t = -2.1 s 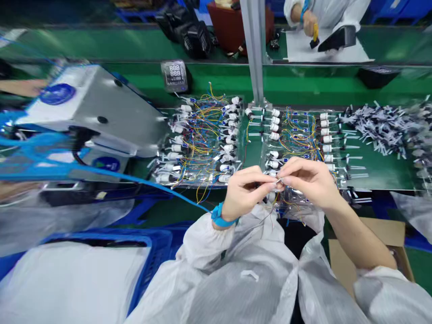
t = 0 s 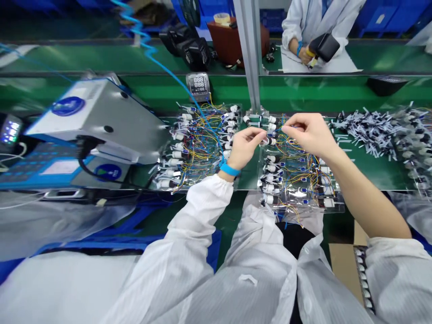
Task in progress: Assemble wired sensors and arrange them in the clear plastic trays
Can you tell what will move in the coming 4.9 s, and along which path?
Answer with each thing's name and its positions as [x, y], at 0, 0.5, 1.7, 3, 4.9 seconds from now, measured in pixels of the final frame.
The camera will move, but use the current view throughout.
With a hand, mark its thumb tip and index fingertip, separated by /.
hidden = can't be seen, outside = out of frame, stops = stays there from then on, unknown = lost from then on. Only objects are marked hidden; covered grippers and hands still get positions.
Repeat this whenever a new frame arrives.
left hand: [266, 132]/[265, 135] [277, 144]/[277, 133] [275, 121]/[273, 130] [265, 149]/[273, 141] unknown
right hand: [283, 129]/[284, 133] [274, 134]/[277, 138] [276, 144]/[273, 125] [281, 150]/[276, 148] [282, 119]/[278, 120]

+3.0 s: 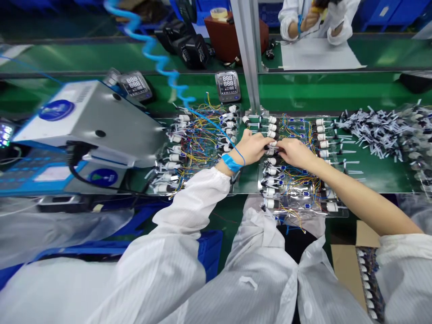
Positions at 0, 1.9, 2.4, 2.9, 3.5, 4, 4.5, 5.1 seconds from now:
white cylindrical pump with tubes and yellow wires: [272, 144] hidden [115, 50] [87, 158] hidden hidden hidden hidden
small blue sensor with blue wires: hidden hidden hidden [299, 168] [301, 206] [280, 199] [277, 201] [278, 197]
right hand: [282, 152]/[277, 150] [283, 120]/[280, 120] [244, 169]/[233, 154] [298, 173]/[298, 170] [303, 205]/[295, 198] [280, 210]/[277, 200] [280, 205]/[277, 199] [279, 200]/[277, 199]

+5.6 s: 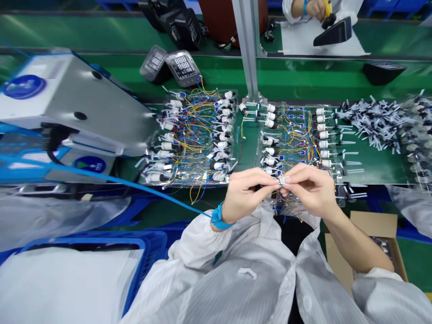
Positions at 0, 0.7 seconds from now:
small blue sensor with blue wires: [282, 181] [277, 98]
left hand: [282, 186]/[282, 186] [271, 104]/[271, 105]
right hand: [283, 188]/[284, 188] [286, 95]/[291, 98]

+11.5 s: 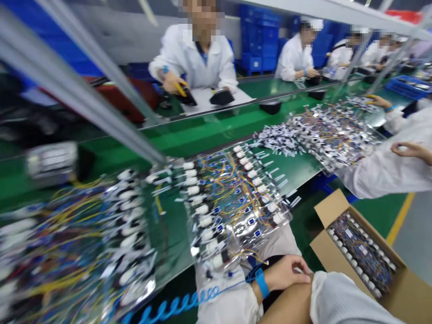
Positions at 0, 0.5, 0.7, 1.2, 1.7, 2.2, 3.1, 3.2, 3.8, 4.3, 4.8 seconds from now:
white cylindrical pump with tubes and yellow wires: hidden hidden hidden hidden [180, 179] [149, 152] outside [36, 300] hidden hidden hidden
small blue sensor with blue wires: hidden hidden hidden hidden hidden hidden [234, 154] [236, 167] [198, 249] [200, 246] [214, 242]

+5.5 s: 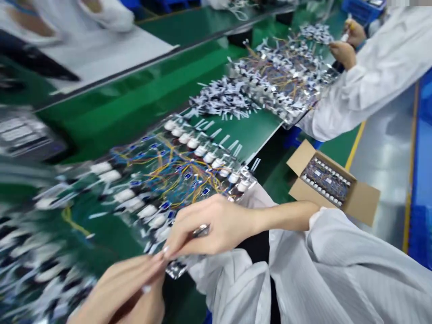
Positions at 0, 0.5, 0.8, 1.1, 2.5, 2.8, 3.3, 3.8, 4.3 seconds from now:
small blue sensor with blue wires: [119, 254] [102, 259] outside outside hidden hidden hidden hidden hidden
white cylindrical pump with tubes and yellow wires: hidden hidden hidden hidden hidden [98, 147] [85, 148] [68, 148] outside
right hand: [168, 257]/[175, 259] [104, 270]/[127, 248] outside outside/[25, 114] [96, 152]/[100, 152] [114, 134]/[117, 136] [57, 176]/[47, 169] outside/[12, 118] outside

